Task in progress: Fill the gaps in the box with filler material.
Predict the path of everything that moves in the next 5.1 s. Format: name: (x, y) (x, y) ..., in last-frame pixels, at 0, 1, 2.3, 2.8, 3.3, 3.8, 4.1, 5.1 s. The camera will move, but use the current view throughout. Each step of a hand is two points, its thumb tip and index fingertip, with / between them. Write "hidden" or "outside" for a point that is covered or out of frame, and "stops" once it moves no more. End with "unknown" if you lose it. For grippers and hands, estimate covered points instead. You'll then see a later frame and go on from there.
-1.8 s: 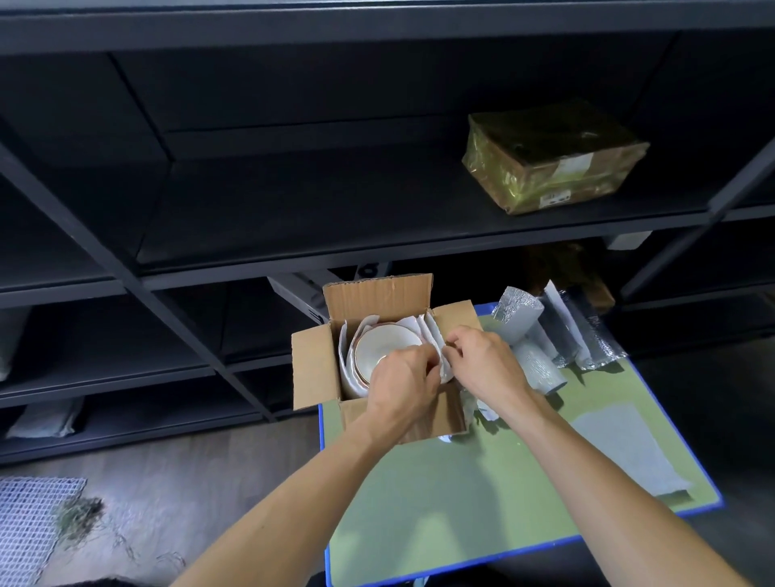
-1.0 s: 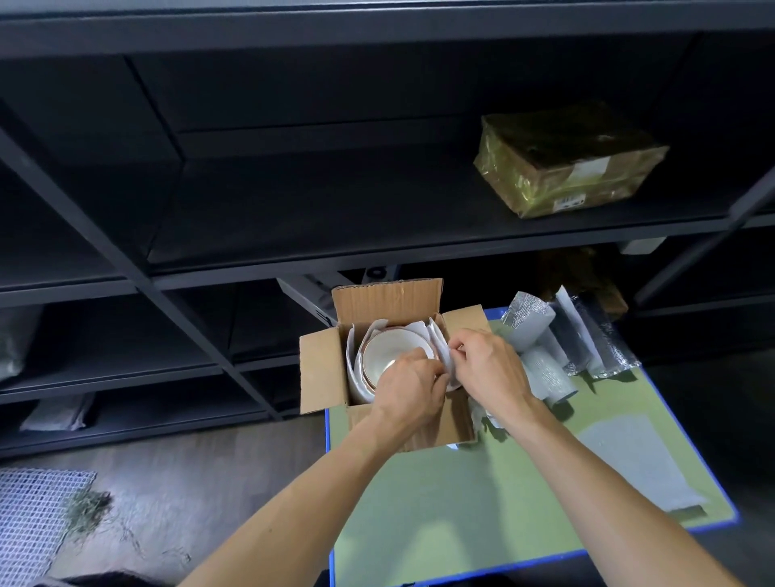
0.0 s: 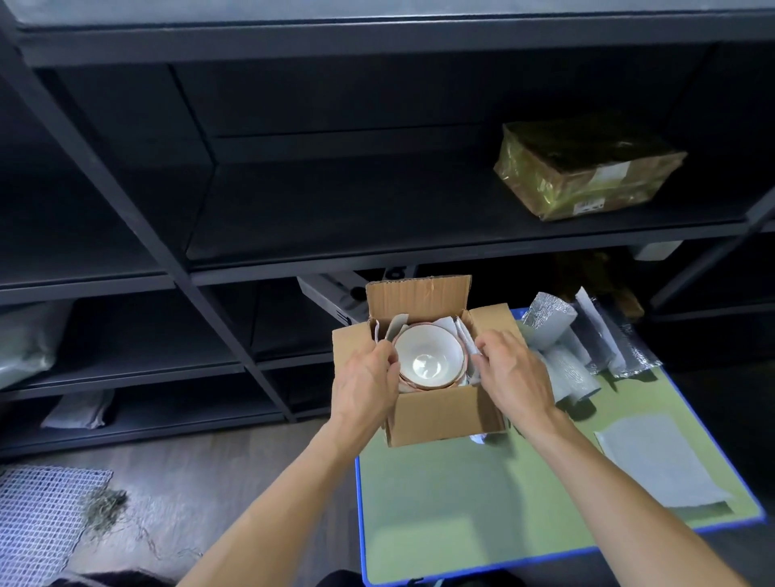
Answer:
foil-backed white foam sheet: (615, 334) (615, 334) (654, 318) (633, 322) (617, 330) (621, 327) (614, 339) (573, 314)
left hand: (391, 360)/(390, 364) (549, 405)/(542, 416) (650, 341)/(634, 344) (641, 327)/(635, 328) (616, 332)/(610, 316) (627, 306)/(627, 310) (621, 317)/(609, 319) (576, 322)/(592, 333)
right hand: (480, 359)/(485, 352) (585, 408)/(583, 415) (693, 351)/(690, 355) (682, 361)/(677, 360) (641, 338)/(632, 312) (636, 325)/(620, 318) (636, 337)/(635, 315) (595, 317)/(600, 297)

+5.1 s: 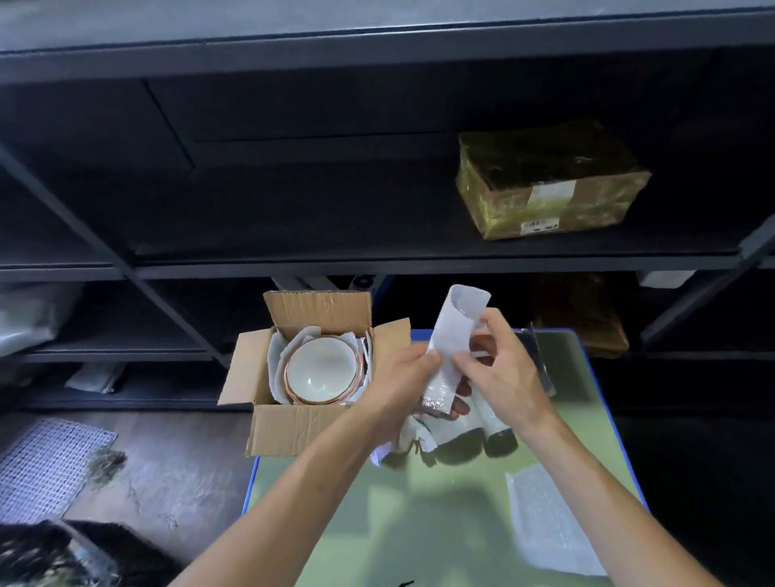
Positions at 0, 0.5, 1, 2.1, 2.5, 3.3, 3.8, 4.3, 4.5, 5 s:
foil-backed white foam sheet: (452, 345) (383, 373) (346, 351) (388, 340) (381, 344) hidden hidden (359, 351) (361, 343) (363, 344)
left hand: (437, 355)/(459, 368) (388, 348)/(400, 377) (341, 329)/(351, 323) (357, 357)/(377, 337) (353, 346)/(365, 346) (337, 349)/(346, 346) (343, 350)/(352, 347) (343, 346)/(354, 343) stops
right hand: (454, 352)/(457, 331) (409, 354)/(366, 333) (349, 329)/(343, 340) (397, 339)/(403, 343) (384, 345)/(390, 341) (354, 344)/(353, 331) (366, 348)/(360, 342) (369, 349)/(363, 353) (372, 357)/(363, 352) (365, 353)/(360, 353)

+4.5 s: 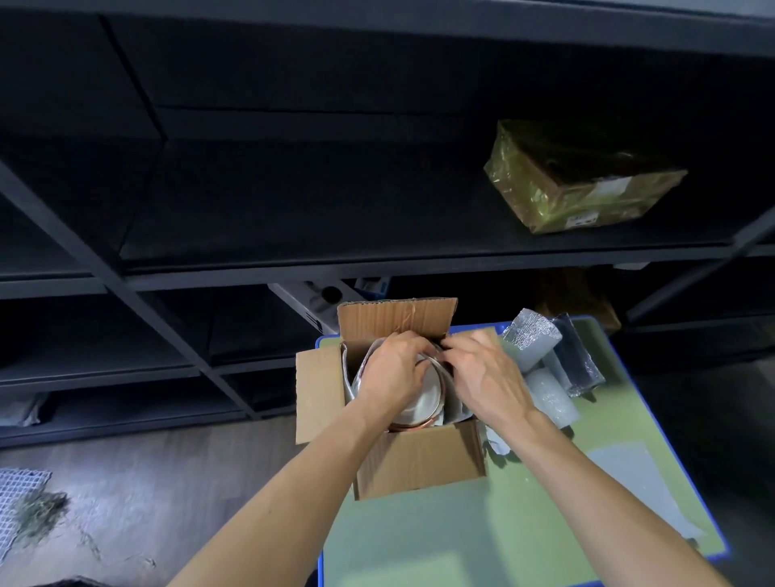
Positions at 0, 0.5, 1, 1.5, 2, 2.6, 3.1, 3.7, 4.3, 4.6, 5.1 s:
foil-backed white foam sheet: (441, 353) (446, 354) (451, 355) (456, 356) (456, 356) (456, 356) (456, 356) (456, 356) (456, 356) (456, 356) hidden
foil-backed white foam sheet: (575, 355) (575, 355) (575, 355) (575, 355) (575, 355) (571, 361) (626, 372) (625, 375) (620, 390) (623, 385) (613, 383)
left hand: (425, 358)/(435, 355) (427, 359)/(435, 352) (461, 374)/(463, 375) (574, 400)/(571, 395) (587, 388)/(573, 383) (585, 380)/(564, 379) (596, 388)/(587, 379) (626, 381)/(616, 372) (619, 383)/(612, 388) (635, 362)/(613, 392) (631, 371)/(605, 386)
right hand: (457, 368)/(444, 363) (456, 366)/(443, 364) (486, 385)/(477, 378) (607, 408)/(593, 397) (597, 382)/(599, 368) (598, 380)/(590, 382) (664, 396)/(657, 396) (663, 418)/(667, 417) (631, 391)/(647, 393) (645, 390)/(653, 402) (642, 381)/(633, 409)

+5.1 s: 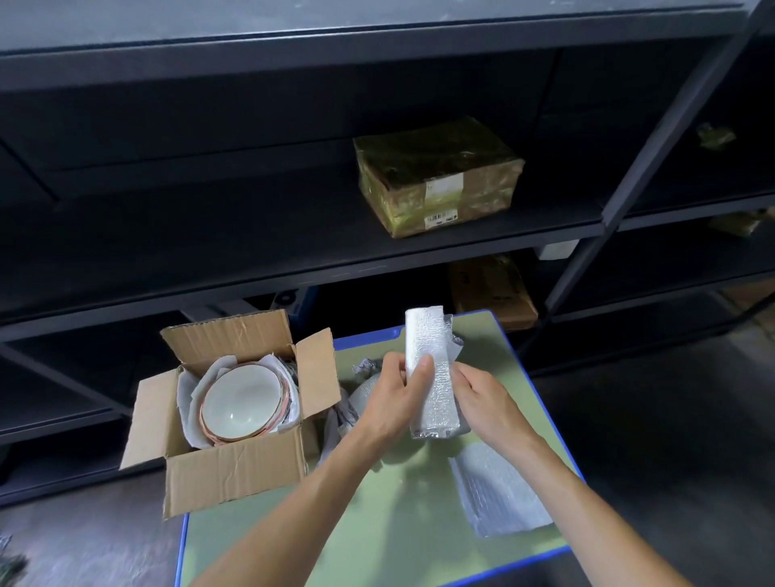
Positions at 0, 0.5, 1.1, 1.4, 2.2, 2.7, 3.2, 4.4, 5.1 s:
foil-backed white foam sheet: (431, 370) (420, 369) (349, 356) (306, 355) (224, 360) (226, 371) (240, 348) (279, 395) (263, 404)
left hand: (428, 356)/(417, 375) (409, 340)/(413, 348) (338, 324)/(355, 348) (298, 336)/(306, 361) (222, 340)/(199, 312) (213, 331)/(241, 354) (225, 329)/(239, 347) (264, 405)/(281, 402) (263, 415)/(262, 417)
right hand: (451, 365)/(449, 394) (425, 372)/(426, 372) (373, 360)/(384, 333) (312, 336)/(315, 367) (233, 356)/(252, 337) (237, 365)/(242, 365) (253, 352)/(261, 333) (303, 392)/(303, 367) (283, 389)/(288, 391)

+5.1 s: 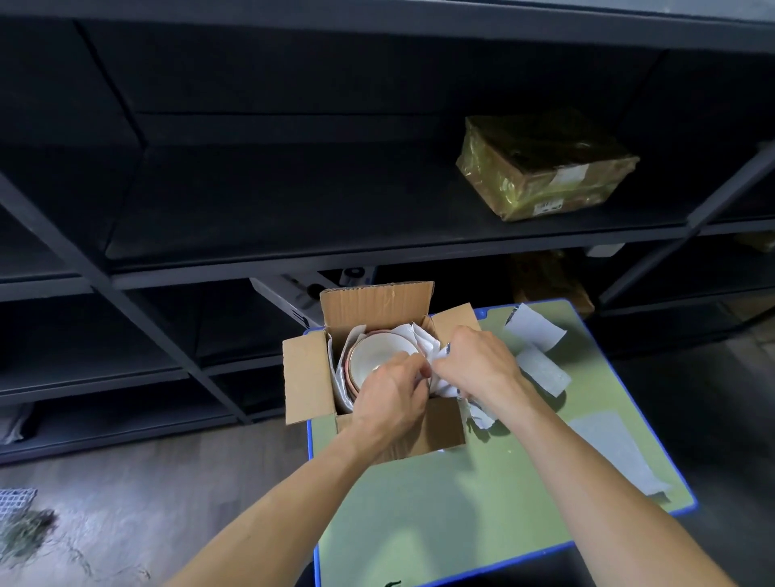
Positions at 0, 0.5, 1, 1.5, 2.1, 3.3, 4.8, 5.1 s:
left hand: (420, 381)/(424, 383) (419, 379)/(421, 380) (420, 378)/(422, 382) (419, 379)/(422, 378) (419, 372)/(411, 378) (420, 369)/(408, 381) (476, 361)/(472, 375) (555, 389)/(548, 387)
right hand: (451, 358)/(459, 359) (429, 385)/(417, 337) (444, 373)/(442, 380) (454, 375)/(440, 376) (461, 385)/(454, 383) (471, 388)/(440, 397) (528, 381)/(521, 381) (579, 398)/(565, 389)

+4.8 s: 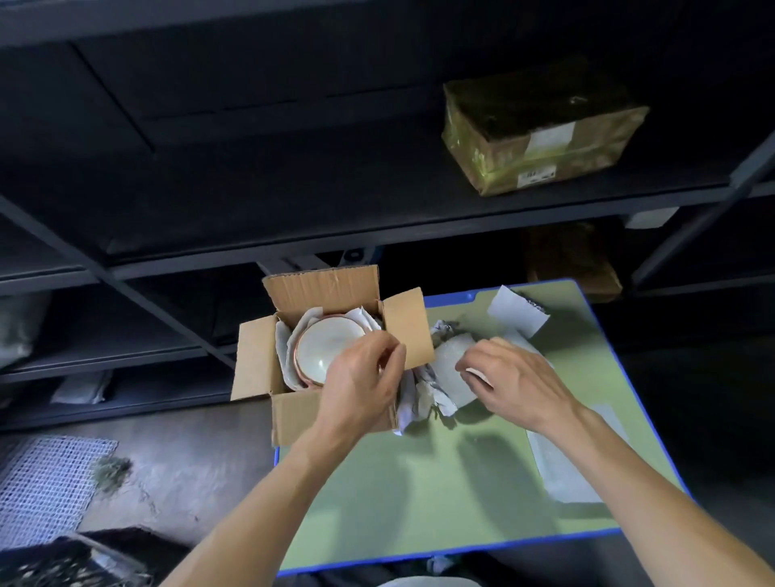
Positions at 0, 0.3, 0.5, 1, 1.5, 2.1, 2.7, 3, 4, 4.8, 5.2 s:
curled foil-backed foam sheet: (517, 311) (517, 311) (517, 311) (518, 309) (536, 281) (519, 327) (528, 362) (516, 364) (493, 339) (467, 345) (461, 336)
left hand: (397, 348)/(393, 362) (491, 380)/(490, 378) (506, 386)/(501, 375) (507, 344)/(501, 328) (508, 331)/(517, 279) (513, 343)/(510, 332) (521, 383)/(518, 355) (515, 375)/(500, 352) (498, 360)/(481, 339) (471, 327)/(471, 351) (476, 345)/(455, 343)
right hand: (467, 370)/(462, 370) (536, 390)/(527, 379) (568, 392)/(557, 374) (542, 324)/(547, 304) (568, 299)/(560, 294) (552, 319)/(536, 317) (539, 368)/(534, 354) (533, 380)/(529, 361) (500, 344)/(489, 323) (475, 356)/(455, 326) (467, 343)/(467, 334)

